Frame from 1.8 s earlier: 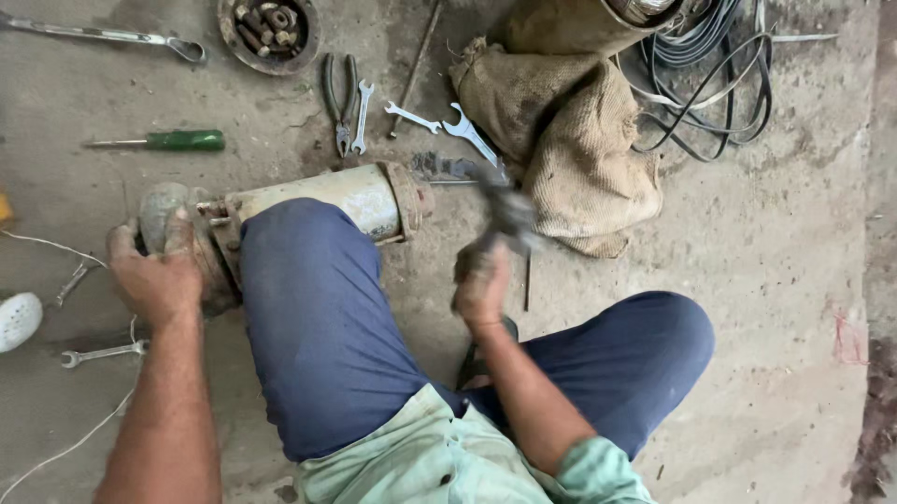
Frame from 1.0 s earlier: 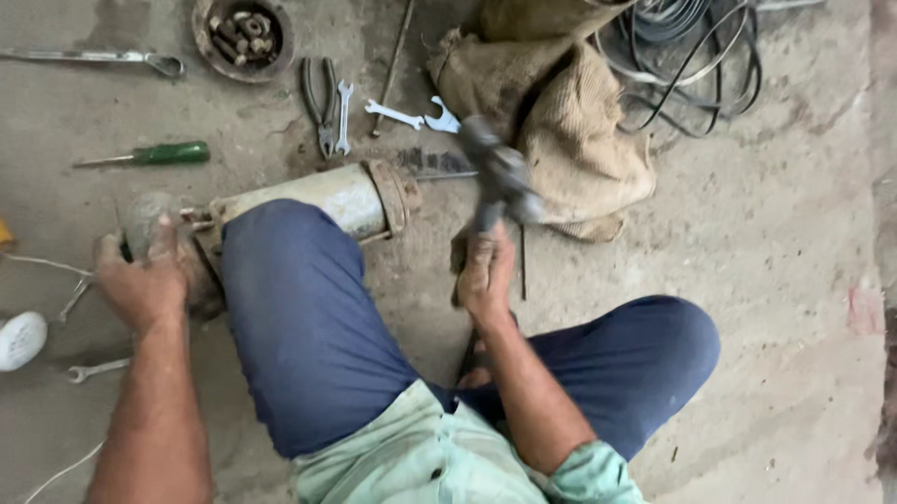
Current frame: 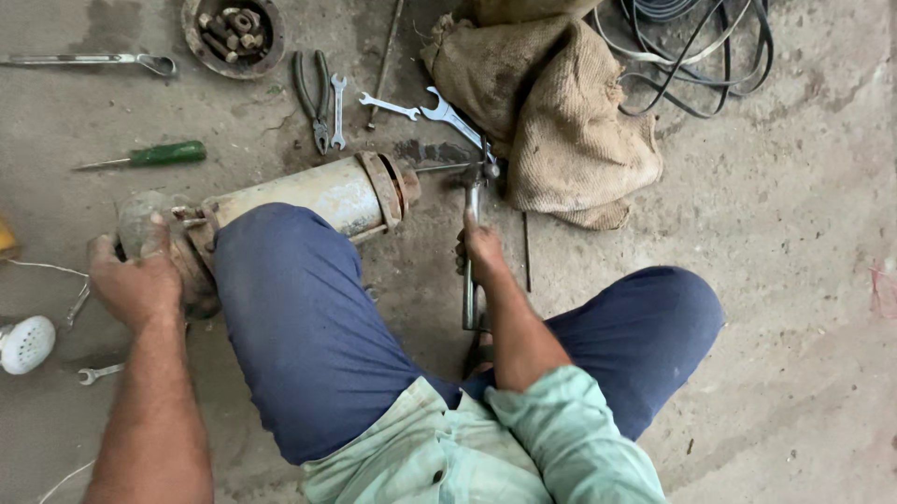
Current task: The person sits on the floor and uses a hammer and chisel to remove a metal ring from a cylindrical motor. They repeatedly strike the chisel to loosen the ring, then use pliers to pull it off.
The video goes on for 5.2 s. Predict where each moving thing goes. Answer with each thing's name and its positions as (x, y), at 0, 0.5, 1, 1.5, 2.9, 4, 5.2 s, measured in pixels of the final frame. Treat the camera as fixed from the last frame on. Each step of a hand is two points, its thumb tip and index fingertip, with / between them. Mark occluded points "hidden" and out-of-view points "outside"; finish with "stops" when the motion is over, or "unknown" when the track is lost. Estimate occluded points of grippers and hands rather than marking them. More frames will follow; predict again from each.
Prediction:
cylindrical pump motor: (269, 217) (257, 226) (258, 225) (268, 222) (249, 230) (264, 222) (265, 227)
round rusty motor end cap: (405, 183) (403, 183) (427, 168) (467, 138) (463, 99) stops
left hand: (160, 225)/(133, 243) (147, 225)/(121, 234) (147, 222)/(119, 234) (160, 224)/(134, 236) (130, 236)/(112, 252) (154, 219)/(125, 234) (155, 225)/(123, 238)
right hand: (465, 206)/(463, 237) (396, 147)/(390, 165) (418, 163)/(438, 147) (458, 129)/(489, 122) (399, 159)/(404, 195) (399, 161)/(386, 172) (399, 172)/(390, 170)

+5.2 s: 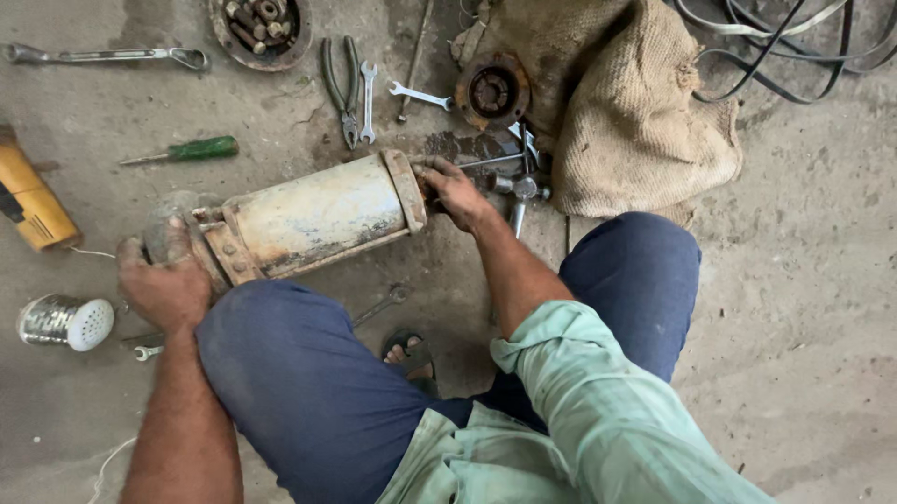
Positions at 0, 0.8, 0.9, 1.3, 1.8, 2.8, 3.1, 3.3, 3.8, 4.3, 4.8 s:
ball-peen hammer: (519, 220) (519, 220) (519, 220) (519, 220) (519, 220) (506, 231) (513, 204) (489, 213) (471, 211) stops
left hand: (178, 229)/(151, 240) (166, 230)/(145, 238) (168, 230)/(152, 240) (166, 228)/(138, 237) (161, 228)/(147, 242) (159, 228)/(122, 239) (163, 221)/(138, 241) (163, 218)/(137, 234) (160, 229)/(146, 237) (156, 225)/(123, 238) (156, 223)/(128, 235)
right hand: (421, 169)/(413, 167) (417, 189)/(418, 194) (418, 187)/(418, 189) (417, 181)/(417, 184) (446, 174)/(447, 169) (494, 215)/(522, 208) (493, 201)/(512, 194) (466, 209)/(479, 198) (466, 206)/(482, 192) (469, 214)/(478, 199) (466, 218)/(480, 198)

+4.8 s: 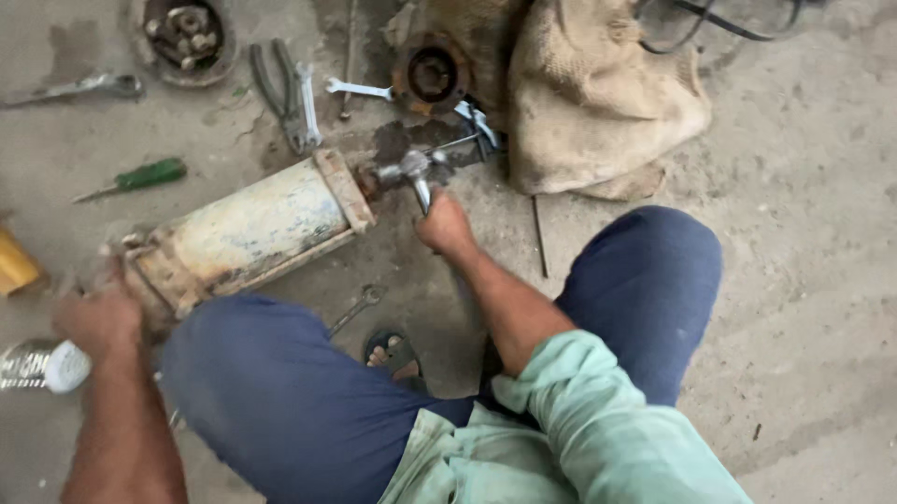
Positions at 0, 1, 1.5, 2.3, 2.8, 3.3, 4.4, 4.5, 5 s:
ball-peen hammer: (428, 204) (476, 219) stops
cylindrical pump motor: (234, 238) (239, 241) (239, 241) (245, 238) (229, 239) (249, 250) (344, 302) (348, 299) (339, 320)
dark-handled pliers: (282, 98) (282, 98) (282, 98) (282, 98) (282, 98) (282, 98) (282, 119) (272, 132) (488, 272)
left hand: (110, 254)/(88, 270) (110, 257)/(94, 272) (111, 262)/(104, 274) (135, 245)/(107, 260) (144, 247)/(114, 258) (170, 283)/(138, 290) (324, 386)/(275, 381) (331, 388)/(283, 381) (339, 396)/(284, 390)
right hand: (433, 209)/(445, 187) (377, 166)/(386, 168) (367, 173)/(368, 169) (379, 141)/(383, 126) (325, 91)/(315, 83) (343, 92)/(322, 68) (359, 126)/(345, 102) (358, 144)/(350, 132) (489, 262)/(496, 263)

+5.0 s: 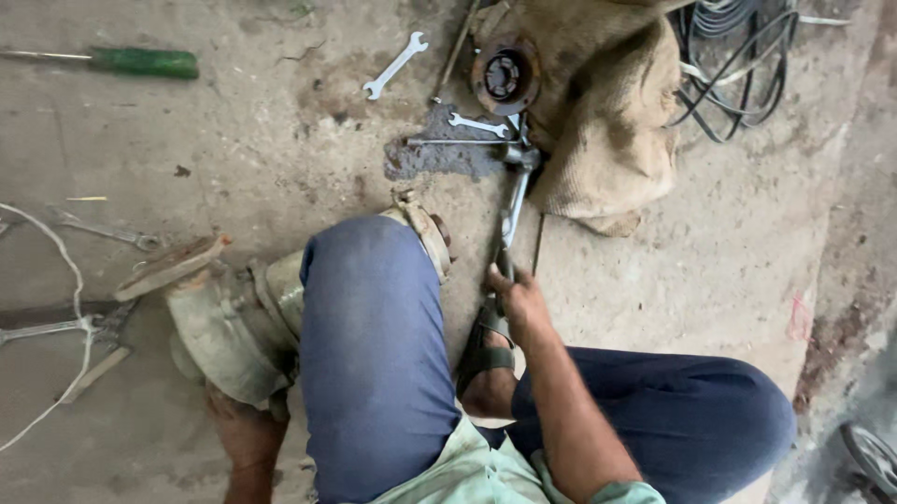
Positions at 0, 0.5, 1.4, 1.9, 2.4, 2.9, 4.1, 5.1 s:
cylindrical pump motor: (297, 298) (282, 300) (336, 264) (324, 264) (323, 261) (367, 291) (353, 275) (361, 286)
dark-handled pliers: (503, 277) (482, 256) (466, 260) (462, 271) (462, 271) (458, 271) (448, 272) (464, 266)
left hand: (280, 386)/(218, 373) (278, 388)/(217, 368) (447, 264)/(427, 220) (426, 247)/(421, 229) (431, 262)/(419, 231) (431, 267)/(419, 235) (427, 263)/(408, 246) (426, 258)/(430, 232)
right hand: (490, 267)/(490, 269) (470, 272)/(466, 268) (459, 291)/(449, 279) (458, 301)/(450, 286) (458, 306)/(445, 288) (458, 307)/(451, 294) (444, 305)/(436, 281) (461, 299)/(447, 280)

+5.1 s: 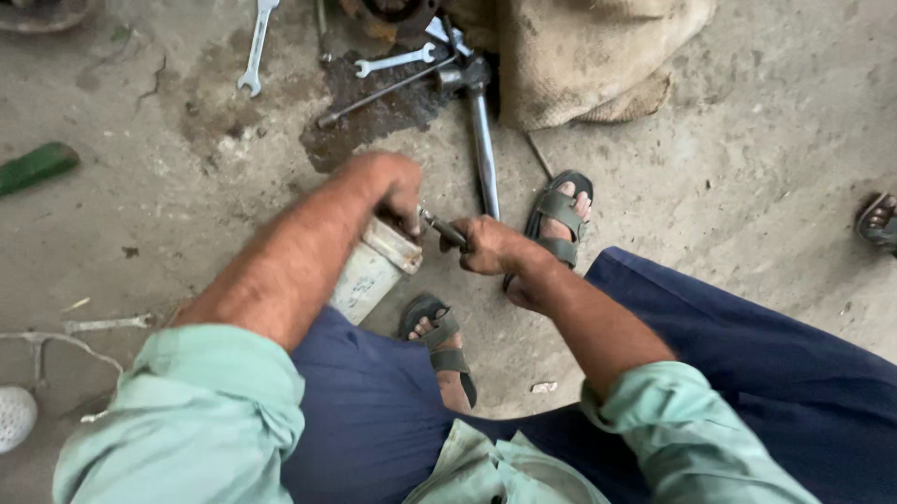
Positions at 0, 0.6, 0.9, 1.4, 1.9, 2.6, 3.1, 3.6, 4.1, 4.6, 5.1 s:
cylindrical pump motor: (353, 287) (370, 281) (375, 267) (371, 266) (371, 268) (371, 267) (365, 278) (365, 287) (358, 284) (342, 280) (342, 280)
dark-handled pliers: (448, 231) (450, 228) (449, 224) (446, 217) (447, 218) (445, 220) (447, 223) (447, 225) (453, 203) (433, 192) (426, 187)
left hand: (408, 235)/(409, 199) (411, 226)/(405, 183) (416, 213)/(410, 174) (416, 209)/(413, 180) (414, 209)/(415, 186) (414, 207)/(416, 187) (407, 203)/(412, 185) (405, 204)/(410, 188) (391, 184)/(399, 170) (402, 140)/(414, 102) (378, 64)/(354, 7)
right hand: (464, 262)/(444, 245) (462, 254)/(446, 243) (458, 250)/(445, 235) (458, 250)/(447, 236) (457, 247)/(446, 233) (454, 247)/(446, 233) (455, 249)/(445, 233) (457, 253)/(444, 235) (448, 231)/(452, 208) (404, 191)/(409, 195) (390, 201)/(395, 202)

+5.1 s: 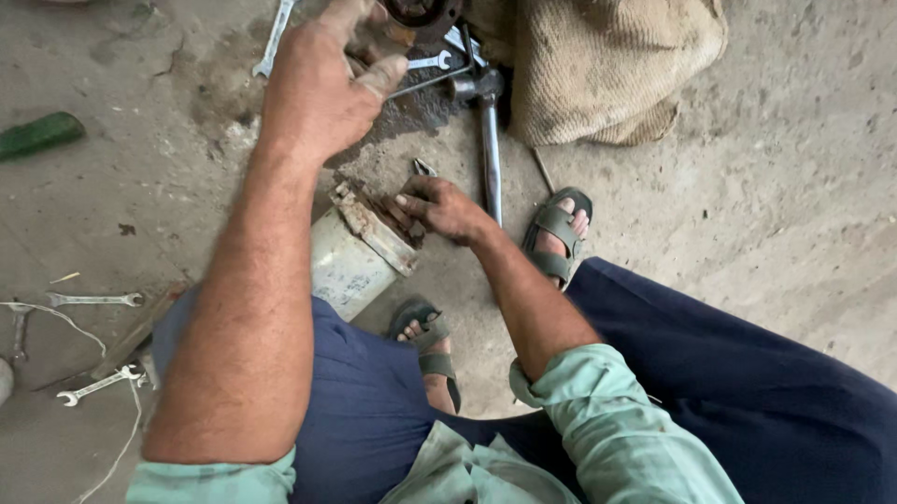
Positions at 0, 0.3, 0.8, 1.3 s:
left hand: (401, 67)/(384, 9) (411, 83)/(395, 32) (412, 78)/(391, 27) (418, 78)/(398, 33)

